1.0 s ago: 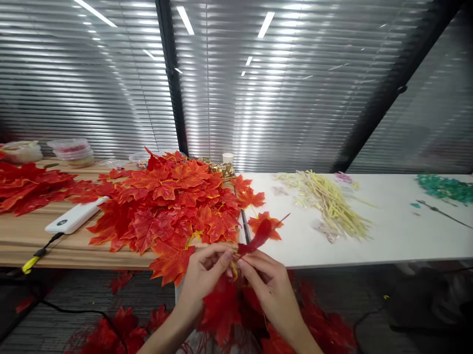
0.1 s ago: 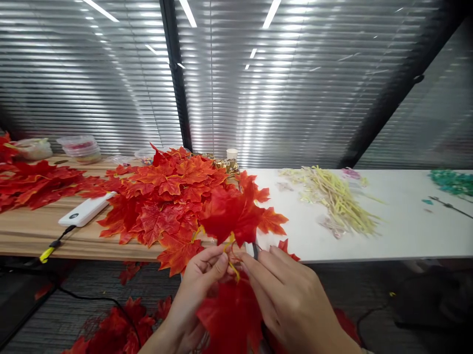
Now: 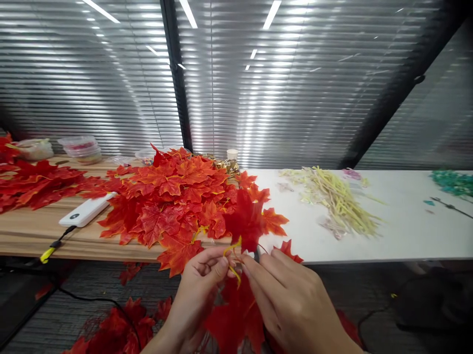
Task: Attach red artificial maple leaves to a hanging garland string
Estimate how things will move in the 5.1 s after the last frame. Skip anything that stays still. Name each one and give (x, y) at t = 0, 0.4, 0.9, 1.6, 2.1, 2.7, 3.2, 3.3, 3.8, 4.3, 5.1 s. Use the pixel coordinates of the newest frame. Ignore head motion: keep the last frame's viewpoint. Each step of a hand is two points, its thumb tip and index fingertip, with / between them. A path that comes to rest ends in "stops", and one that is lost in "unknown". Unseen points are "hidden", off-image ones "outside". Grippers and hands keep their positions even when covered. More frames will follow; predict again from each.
red maple leaf pair with yellow stem: (235, 262) (236, 272) (240, 267) (246, 271) (248, 267) (256, 270) (245, 253) (240, 242) (227, 196) (232, 200) (251, 220)
red string garland with maple leaves: (262, 341) (258, 345) (253, 340) (249, 336) (256, 327) (265, 322) (266, 309) (267, 305) (265, 292) (284, 283) (279, 277)
left hand: (231, 260)/(229, 251) (231, 264)/(229, 259) (239, 274)/(234, 261) (244, 275)/(238, 270) (253, 276)/(244, 267) (251, 276)/(253, 277) (241, 241)/(240, 251) (239, 233)/(235, 241) (236, 193)/(223, 197) (237, 189)/(234, 194) (253, 208)/(247, 213)
right hand: (254, 267)/(239, 265) (252, 266)/(237, 271) (255, 271)/(241, 277) (255, 278)/(242, 286) (256, 272)/(242, 283) (266, 278)/(254, 290) (267, 270)/(251, 262) (266, 268)/(251, 257) (260, 259)/(257, 262) (285, 238)/(276, 242) (280, 230)/(270, 234)

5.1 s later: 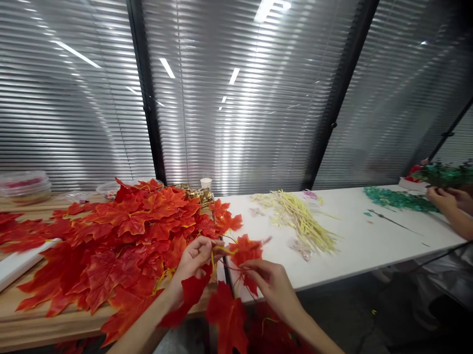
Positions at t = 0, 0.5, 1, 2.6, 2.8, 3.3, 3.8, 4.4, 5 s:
red maple leaf pair with yellow stem: (214, 258) (263, 291) (332, 338) hidden outside outside outside outside (225, 302)
red string garland with maple leaves: (248, 323) (259, 334) (261, 343) outside outside outside outside outside outside

